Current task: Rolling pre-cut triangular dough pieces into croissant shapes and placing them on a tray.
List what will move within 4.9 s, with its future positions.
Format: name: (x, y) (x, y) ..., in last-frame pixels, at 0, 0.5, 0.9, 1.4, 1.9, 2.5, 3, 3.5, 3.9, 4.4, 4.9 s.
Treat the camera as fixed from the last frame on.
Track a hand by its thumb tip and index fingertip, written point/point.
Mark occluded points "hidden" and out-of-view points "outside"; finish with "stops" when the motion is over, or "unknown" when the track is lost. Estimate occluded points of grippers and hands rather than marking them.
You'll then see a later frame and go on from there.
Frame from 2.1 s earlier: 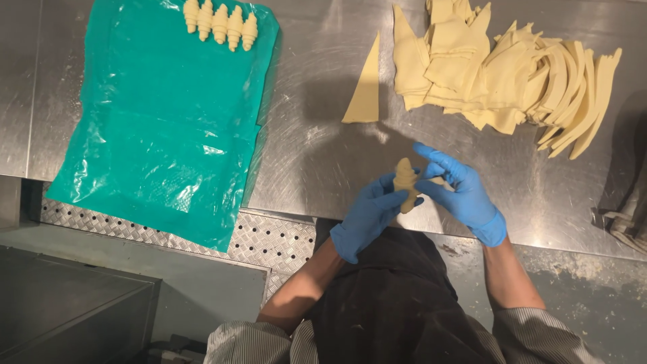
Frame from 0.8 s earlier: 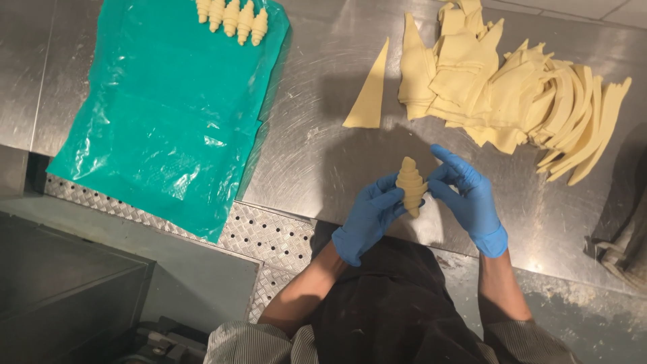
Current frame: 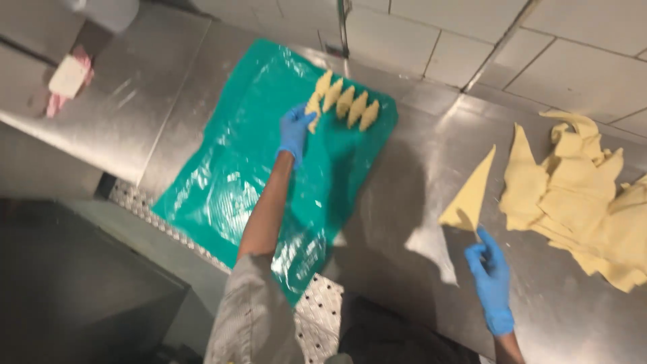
rolled dough croissant: (313, 111) (308, 82) (309, 77) (316, 90) stops
triangular croissant dough piece: (470, 197) (470, 197) (470, 197) (463, 194) (459, 212) (438, 279) (439, 273) (432, 269) (434, 263) (436, 245) (437, 239)
left hand: (318, 117)/(316, 108) (312, 86)/(306, 76) (311, 81)/(300, 69) (420, 264)/(415, 248) (450, 225)/(453, 221) (435, 308)/(436, 297) (444, 352)/(441, 312) (442, 342)/(446, 306) (443, 341)/(447, 305) (442, 340)/(447, 305) (447, 344)/(448, 305)
right hand: (471, 256)/(480, 234) (470, 249)/(483, 234) (461, 244)/(480, 229) (455, 227)/(459, 218) (460, 251)/(461, 247) (444, 268)/(435, 263) (440, 266)/(432, 263) (432, 252)/(424, 251) (437, 221)/(427, 221) (440, 186)/(432, 187) (441, 154)/(434, 157)

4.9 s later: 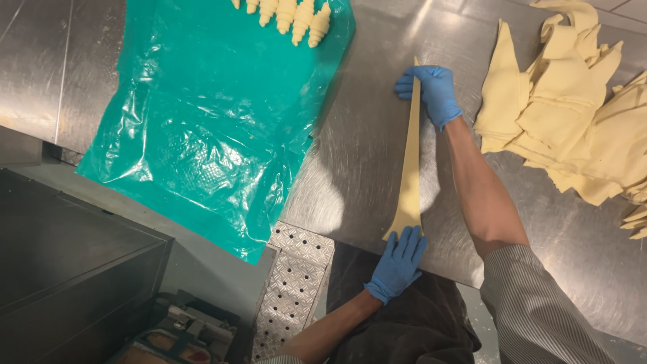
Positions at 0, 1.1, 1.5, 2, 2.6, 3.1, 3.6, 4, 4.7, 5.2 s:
triangular croissant dough piece: (410, 170) (409, 187) (406, 184) (408, 184) (408, 184) (409, 190) (409, 193) (409, 189) (413, 171) (426, 203)
left hand: (421, 272)/(422, 237) (407, 272)/(388, 234) (403, 285)/(399, 247) (412, 273)/(401, 226) (406, 257)/(402, 224) (400, 232)/(404, 219) (401, 222)/(405, 205) (402, 213)/(406, 194) (409, 178)/(407, 159) (420, 210)/(428, 193)
right hand: (414, 67)/(406, 72) (412, 264)/(428, 237) (400, 276)/(406, 252) (397, 256)/(407, 228) (404, 251)/(406, 225) (413, 233)/(414, 223) (413, 225)/(417, 213) (415, 213)/(419, 198) (412, 188)/(424, 148) (437, 219)/(437, 170)

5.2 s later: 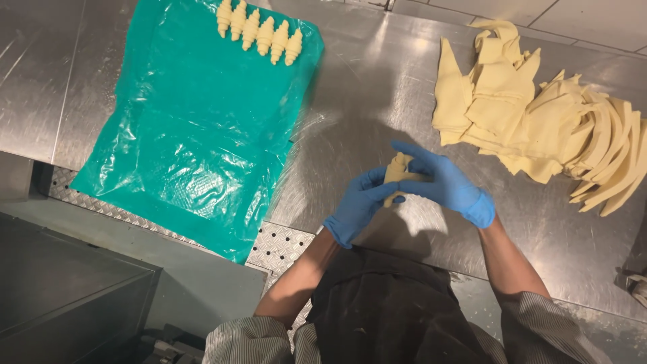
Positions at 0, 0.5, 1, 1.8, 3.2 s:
triangular croissant dough piece: (395, 178) (401, 190) (402, 191) (404, 181) (401, 180)
right hand: (405, 188)/(400, 145) (411, 196)/(404, 157) (413, 194)/(406, 157) (414, 186)/(409, 152) (418, 178)/(418, 143)

